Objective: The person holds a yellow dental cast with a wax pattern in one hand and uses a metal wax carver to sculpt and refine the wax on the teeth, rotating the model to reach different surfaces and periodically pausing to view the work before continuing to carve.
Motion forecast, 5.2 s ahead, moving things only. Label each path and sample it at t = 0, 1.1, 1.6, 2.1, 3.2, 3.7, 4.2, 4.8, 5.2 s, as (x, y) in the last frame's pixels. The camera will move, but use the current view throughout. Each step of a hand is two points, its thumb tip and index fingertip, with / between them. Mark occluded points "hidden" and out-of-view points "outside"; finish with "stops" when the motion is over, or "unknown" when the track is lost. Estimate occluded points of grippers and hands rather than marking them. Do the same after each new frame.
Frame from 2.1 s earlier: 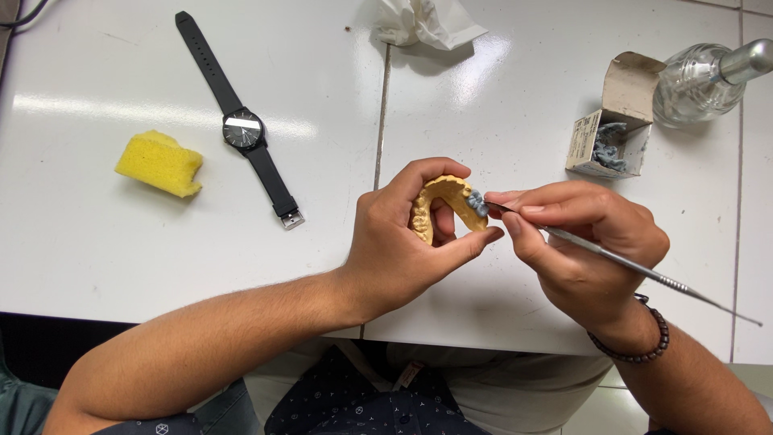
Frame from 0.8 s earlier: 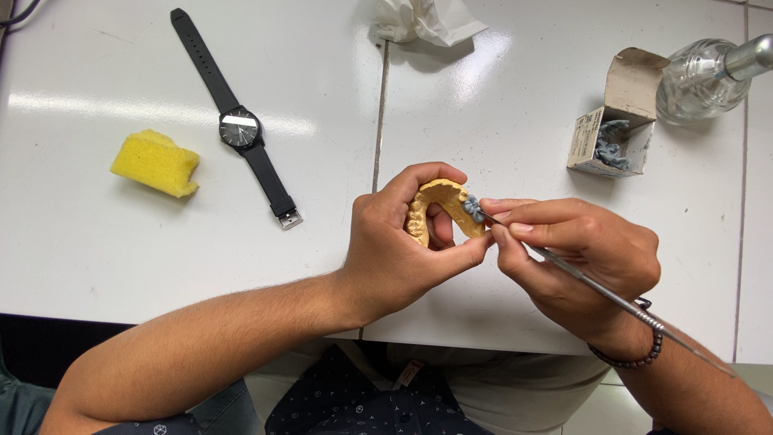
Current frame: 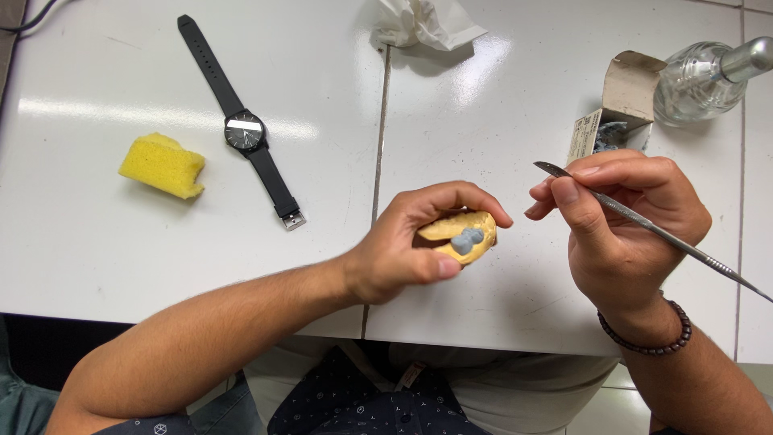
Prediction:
yellow dental cast with blue wax: (461, 236) (471, 221) (460, 206) (451, 208) (455, 217) (453, 198) (450, 202) (445, 189) (453, 199)
metal wax carver: (655, 228) (651, 229) (628, 240) (606, 235) (602, 218) (619, 233) (606, 244) (629, 239) (631, 250)
left hand: (463, 271)/(497, 228) (459, 270)/(499, 196) (495, 249)/(485, 158) (498, 247)/(465, 151) (501, 262)/(470, 158) (481, 248)/(472, 147) (484, 238)/(466, 174) (489, 234)/(465, 150) (488, 232)/(471, 158)
right hand: (568, 181)/(588, 172) (554, 184)/(570, 172) (528, 200)/(533, 192) (505, 219)/(509, 181) (508, 217)/(508, 188) (527, 204)/(521, 184) (500, 221)/(512, 186) (544, 194)/(537, 165) (527, 222)/(540, 209)

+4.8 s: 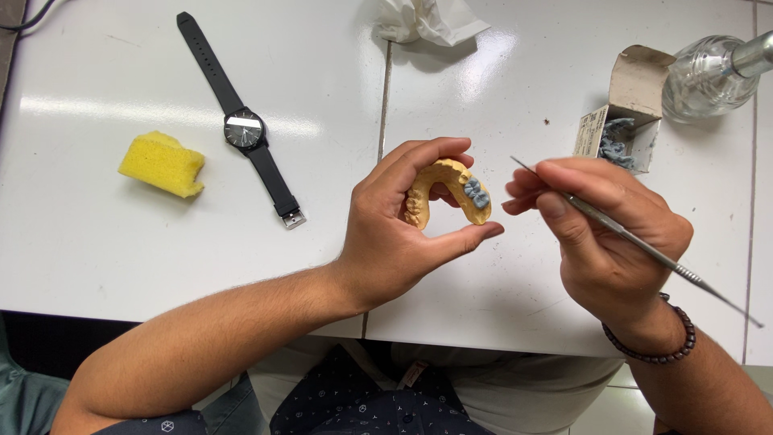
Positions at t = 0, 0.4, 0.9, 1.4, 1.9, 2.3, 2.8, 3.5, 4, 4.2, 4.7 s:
yellow dental cast with blue wax: (448, 188) (456, 198) (454, 197) (454, 201) (454, 201) (452, 201) (453, 201) (452, 202) (452, 202) (458, 206) (461, 206)
metal wax carver: (636, 240) (638, 252) (627, 258) (624, 288) (624, 289) (621, 289) (621, 293) (620, 289) (619, 290) (642, 281) (661, 261)
left hand: (492, 234)/(468, 148) (491, 231)/(474, 156) (485, 224)/(474, 155) (480, 225)/(473, 160) (481, 225)/(474, 159) (480, 225)/(472, 159) (476, 223)/(466, 156) (475, 224)/(466, 156) (474, 225)/(469, 157) (479, 234)/(476, 166) (476, 246)/(484, 159)
right hand: (549, 193)/(542, 164) (531, 222)/(544, 209) (511, 215)/(525, 200) (507, 221)/(531, 227) (505, 220)/(527, 225) (504, 221)/(527, 227) (505, 225)/(529, 229) (502, 227)/(529, 231) (502, 231)/(529, 232) (547, 225)/(569, 225) (688, 215)/(568, 230)

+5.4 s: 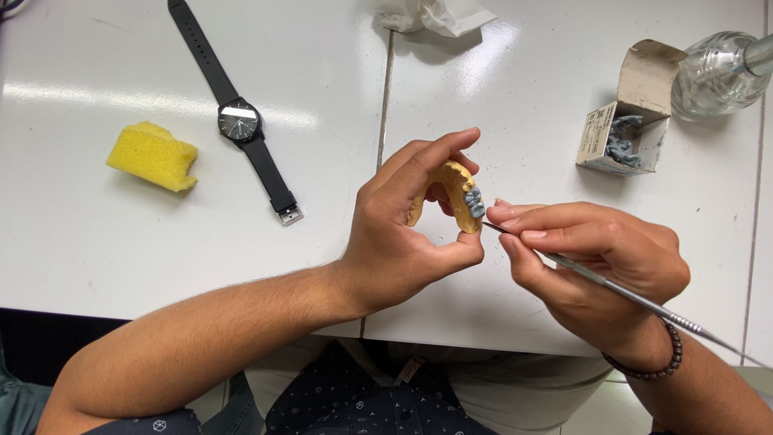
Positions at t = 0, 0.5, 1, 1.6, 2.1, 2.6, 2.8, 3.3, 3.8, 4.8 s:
yellow dental cast with blue wax: (452, 191) (453, 195) (453, 195) (459, 203) (456, 202) (450, 194) (449, 193) (447, 171) (465, 158) (463, 171)
metal wax carver: (626, 292) (624, 306) (622, 306) (648, 304) (567, 333) (657, 316) (684, 287) (582, 241) (580, 226) (578, 236)
left hand: (473, 230)/(473, 142) (473, 230)/(476, 149) (475, 229)/(475, 148) (476, 226)/(479, 173) (481, 233)/(478, 172) (480, 237)/(476, 153) (481, 233)/(464, 161) (479, 205)/(450, 139) (475, 197)/(463, 125) (482, 214)/(468, 134)
right hand: (501, 232)/(528, 228) (498, 229)/(526, 234) (497, 229)/(526, 236) (546, 225)/(571, 229) (526, 233)/(481, 227) (602, 213)/(556, 190) (644, 203)/(588, 152) (502, 193)/(504, 155) (506, 172)/(518, 153) (507, 181)/(511, 168)

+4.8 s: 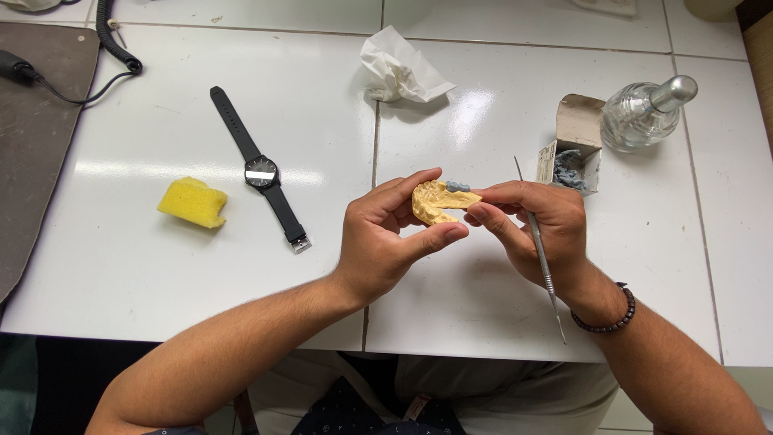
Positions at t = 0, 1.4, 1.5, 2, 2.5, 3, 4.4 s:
yellow dental cast with blue wax: (440, 201) (441, 221) (441, 221) (439, 220) stops
left hand: (455, 232)/(441, 172) (474, 268)/(465, 181) (474, 268)/(465, 183) (466, 258)/(463, 180) (465, 252)/(446, 176) (462, 255)/(445, 187) (454, 256)/(435, 175)
right hand: (477, 207)/(479, 197) (471, 211)/(468, 186) (469, 212)/(466, 186) (467, 211)/(467, 186) (473, 211)/(476, 193) (471, 217)/(479, 202) (470, 223)/(481, 205)

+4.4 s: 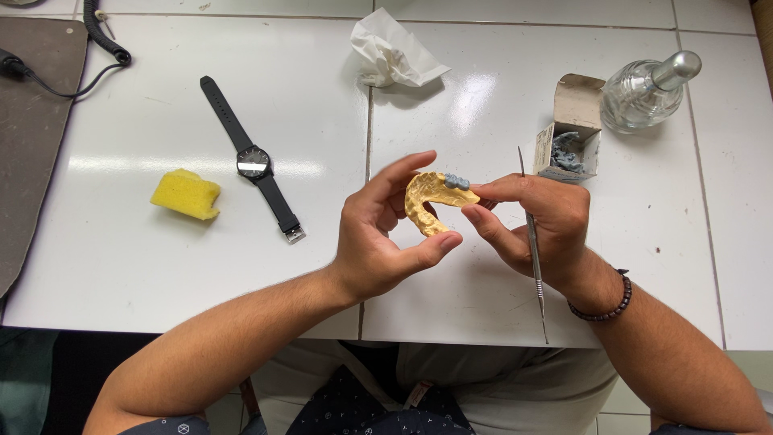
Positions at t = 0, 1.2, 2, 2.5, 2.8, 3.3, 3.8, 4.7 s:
left hand: (451, 241)/(430, 159) (453, 245)/(416, 181) (461, 252)/(435, 178) (465, 254)/(437, 185) (460, 260)/(433, 188) (454, 259)/(426, 194) (463, 261)/(441, 179) (457, 256)/(445, 182)
right hand: (467, 208)/(478, 189) (468, 210)/(476, 192) (477, 198)/(490, 178) (480, 196)/(490, 176) (477, 203)/(489, 187) (468, 214)/(477, 202) (471, 204)/(482, 187) (469, 212)/(481, 193)

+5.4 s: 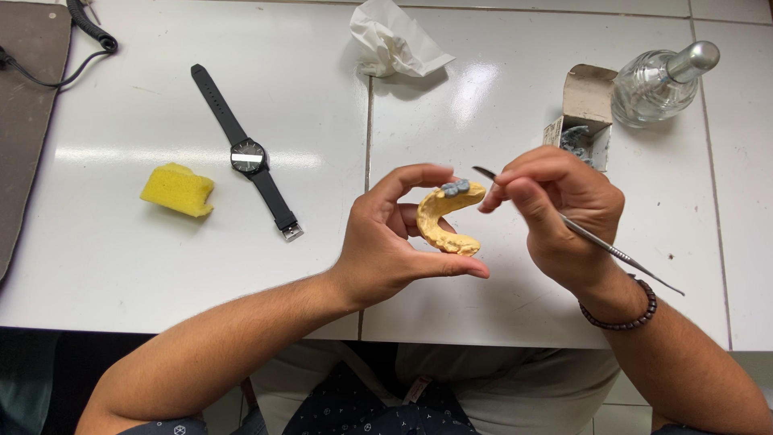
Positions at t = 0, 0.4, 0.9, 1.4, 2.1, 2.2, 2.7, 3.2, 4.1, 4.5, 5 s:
yellow dental cast with blue wax: (444, 216) (443, 232) (447, 242) (443, 242) (448, 249) (449, 249) (447, 245) (450, 247) (446, 246) (444, 247) (445, 253)
metal wax carver: (579, 230) (665, 144) (602, 244) (566, 260) (572, 261) (572, 261) (572, 257) (574, 266) (577, 253) (577, 261) (574, 264)
left hand: (473, 269)/(447, 172) (481, 288)/(472, 199) (481, 297)/(481, 221) (492, 286)/(454, 217) (495, 284)/(450, 225) (497, 285)/(453, 221) (490, 285)/(454, 219) (492, 286)/(458, 220) (488, 285)/(456, 228) (481, 283)/(455, 233) (486, 292)/(456, 226)
right hand: (517, 184)/(501, 179) (629, 114)/(620, 122) (519, 203)/(536, 194) (473, 232)/(489, 234) (473, 225)/(496, 239) (475, 226)/(495, 236) (478, 221)/(493, 227) (479, 221)/(500, 234) (482, 221)/(498, 230) (480, 225)/(497, 233) (477, 226)/(498, 239)

